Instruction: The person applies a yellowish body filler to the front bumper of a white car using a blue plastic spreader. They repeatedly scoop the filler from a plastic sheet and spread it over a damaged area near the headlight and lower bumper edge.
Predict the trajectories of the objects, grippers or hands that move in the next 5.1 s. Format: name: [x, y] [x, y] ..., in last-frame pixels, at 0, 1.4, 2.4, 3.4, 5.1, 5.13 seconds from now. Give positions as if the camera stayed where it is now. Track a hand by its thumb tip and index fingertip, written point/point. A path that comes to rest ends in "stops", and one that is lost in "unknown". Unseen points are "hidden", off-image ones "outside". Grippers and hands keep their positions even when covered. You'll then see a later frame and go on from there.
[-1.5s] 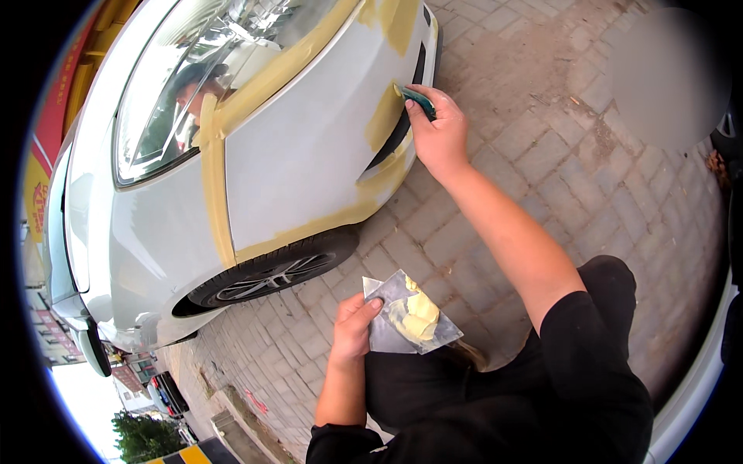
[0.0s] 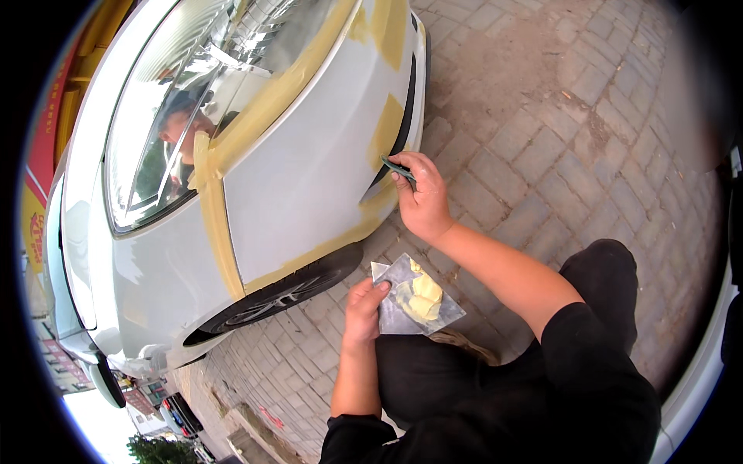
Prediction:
blue-green plastic spreader: [399, 169] [395, 157] [420, 133] [419, 130] [394, 179] [393, 182]
right hand: [398, 172]/[395, 160] [396, 160]/[389, 149] [415, 136]/[414, 124] [411, 132]/[411, 122] [388, 185]/[386, 172] [392, 186]/[389, 174]

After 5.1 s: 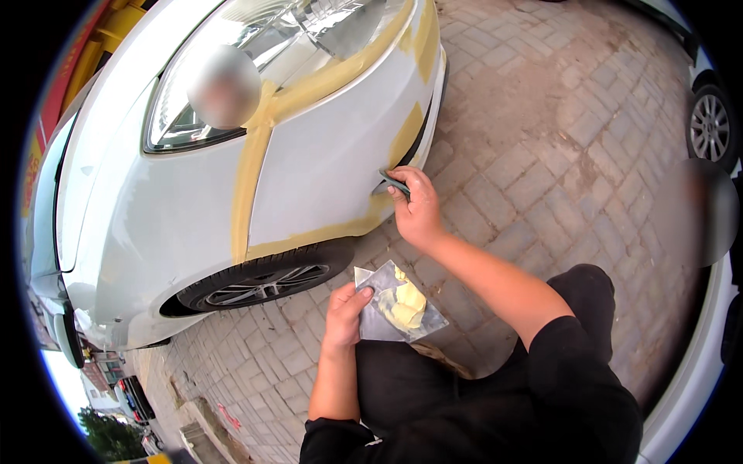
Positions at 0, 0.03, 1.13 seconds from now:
blue-green plastic spreader: [395, 183] [394, 186] [462, 256]
gray mixing sheets with yellow filler: [398, 304] [398, 305] [447, 305]
left hand: [366, 289]/[378, 283] [366, 289]/[378, 282] [402, 294]/[427, 280]
right hand: [389, 188]/[389, 177] [392, 189]/[391, 179] [443, 280]/[436, 260]

